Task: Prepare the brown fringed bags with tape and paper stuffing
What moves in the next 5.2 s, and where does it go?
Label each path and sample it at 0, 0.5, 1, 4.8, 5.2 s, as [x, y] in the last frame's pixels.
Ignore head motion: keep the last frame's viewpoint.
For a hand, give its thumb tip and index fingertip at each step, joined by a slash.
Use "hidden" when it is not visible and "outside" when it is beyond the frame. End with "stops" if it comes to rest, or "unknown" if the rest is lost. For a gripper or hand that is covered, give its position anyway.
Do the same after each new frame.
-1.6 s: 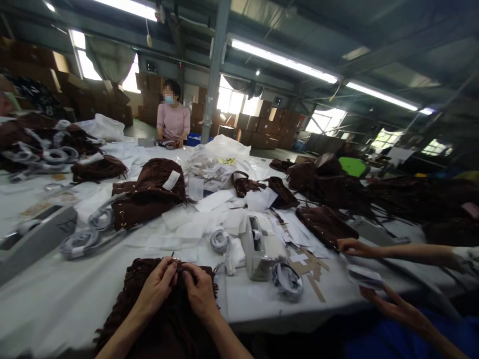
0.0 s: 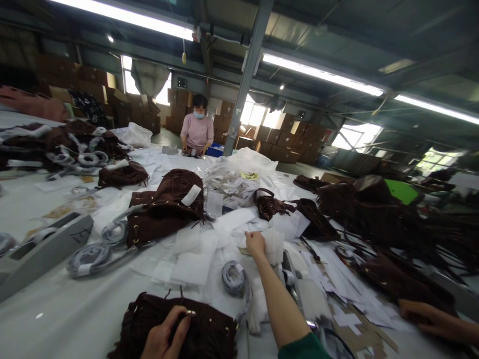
brown fringed suede bag: [178, 330] [176, 337] [173, 345] [154, 335] outside
white wrapping paper strip: hidden hidden [253, 253] [188, 329] [177, 326]
left hand: [188, 318]/[190, 313] [187, 320]/[190, 316] [186, 324]/[190, 317] [184, 321]/[174, 334] [170, 321]/[160, 335]
right hand: [245, 232]/[248, 237] [245, 246]/[249, 250] [248, 246]/[252, 249] [203, 307]/[202, 310] [289, 268]/[284, 262]

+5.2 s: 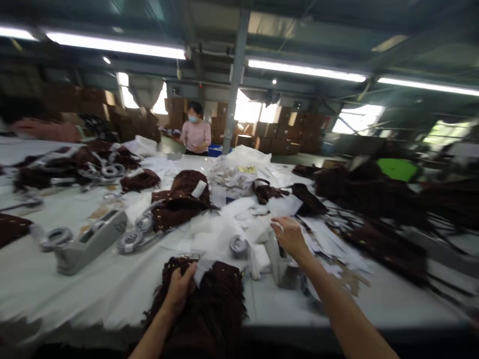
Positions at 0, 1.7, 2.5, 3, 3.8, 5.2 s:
brown fringed suede bag: [202, 307] [192, 293] [185, 288] [190, 282] [180, 306] [184, 320]
white wrapping paper strip: [202, 269] [208, 256] [206, 253] [205, 262] [199, 266] [217, 262]
left hand: [198, 265]/[192, 276] [198, 261]/[196, 272] [196, 262]/[197, 270] [195, 263]/[196, 270] [203, 261]/[198, 273] [178, 216]/[181, 219]
right hand: [275, 228]/[273, 226] [224, 261]/[222, 276] [208, 266]/[210, 269] unknown

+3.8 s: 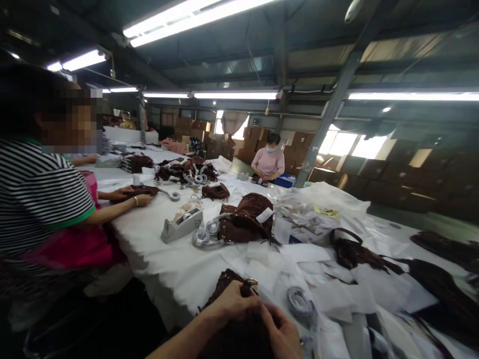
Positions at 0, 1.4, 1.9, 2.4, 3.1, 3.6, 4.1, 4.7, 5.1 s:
brown fringed suede bag: [232, 324] [236, 341] [247, 340] [248, 346] stops
white wrapping paper strip: [256, 295] [276, 303] [289, 295] [282, 299] [273, 304] [273, 302] [274, 300] [274, 296] [274, 289]
left hand: [261, 293]/[252, 302] [249, 236]/[249, 239] [268, 253]/[262, 266] [273, 302]/[264, 310] [261, 301]/[268, 299] [269, 303]/[271, 292] [271, 308]/[269, 302] [269, 291]/[263, 294] [264, 308]/[266, 291]
right hand: [259, 302]/[254, 307] [280, 297]/[276, 298] [294, 300]/[292, 300] unknown

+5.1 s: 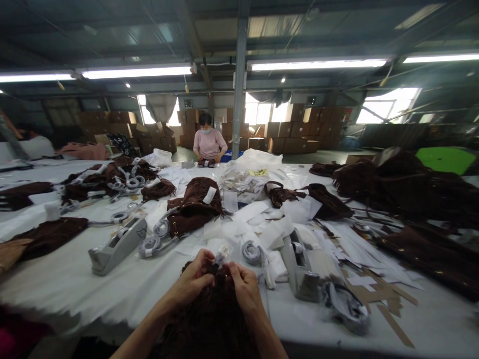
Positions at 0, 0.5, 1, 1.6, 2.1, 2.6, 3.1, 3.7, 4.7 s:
white wrapping paper strip: [221, 256] [225, 261] [222, 261] [217, 257] [221, 258] [218, 251] [211, 238] [201, 252] [199, 241]
left hand: [214, 278]/[214, 263] [217, 274]/[215, 277] [213, 267]/[207, 284] [211, 259]/[211, 259] [213, 262]/[213, 257] [216, 258]/[219, 252] [209, 248]/[213, 248] [200, 253]/[203, 260] [205, 261]/[203, 272]
right hand: [231, 261]/[224, 273] [229, 262]/[225, 276] [224, 270]/[220, 275] [215, 263]/[212, 262] [221, 263]/[219, 268] [219, 265]/[215, 272] [207, 271]/[209, 259] [208, 258]/[203, 261] [211, 259]/[206, 259]

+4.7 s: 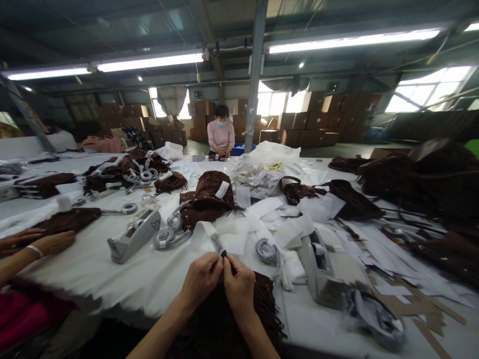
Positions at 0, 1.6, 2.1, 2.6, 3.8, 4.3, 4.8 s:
brown fringed suede bag: [228, 317] hidden hidden [219, 284] [215, 319] [213, 322] [214, 317]
white wrapping paper strip: [213, 239] hidden hidden [221, 247] [217, 252] [211, 255] [226, 262]

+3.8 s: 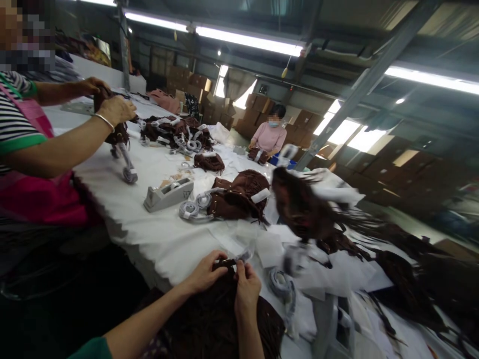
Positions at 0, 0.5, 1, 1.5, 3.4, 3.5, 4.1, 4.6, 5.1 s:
brown fringed suede bag: [217, 321] [214, 323] [218, 319] [237, 327] [219, 327] [217, 326] [217, 325] [227, 334] [229, 332]
white wrapping paper strip: [239, 257] [233, 257] [247, 273] [261, 287] [263, 267] [261, 266] [250, 264] [250, 270] [255, 271]
left hand: [227, 269]/[231, 260] [224, 264]/[227, 256] [227, 270]/[231, 274] [228, 273]/[231, 277] [251, 269]/[249, 272] [252, 268]/[245, 275] [250, 264]/[247, 271] [253, 274]/[251, 269] [255, 273]/[248, 270]
right hand: [238, 260]/[235, 265] [225, 266]/[225, 263] [271, 260]/[267, 259] [306, 291]/[297, 288] [267, 265]/[265, 258] [261, 265]/[262, 261] [246, 265]/[250, 267] [245, 269]/[252, 270] [253, 269]/[257, 273]

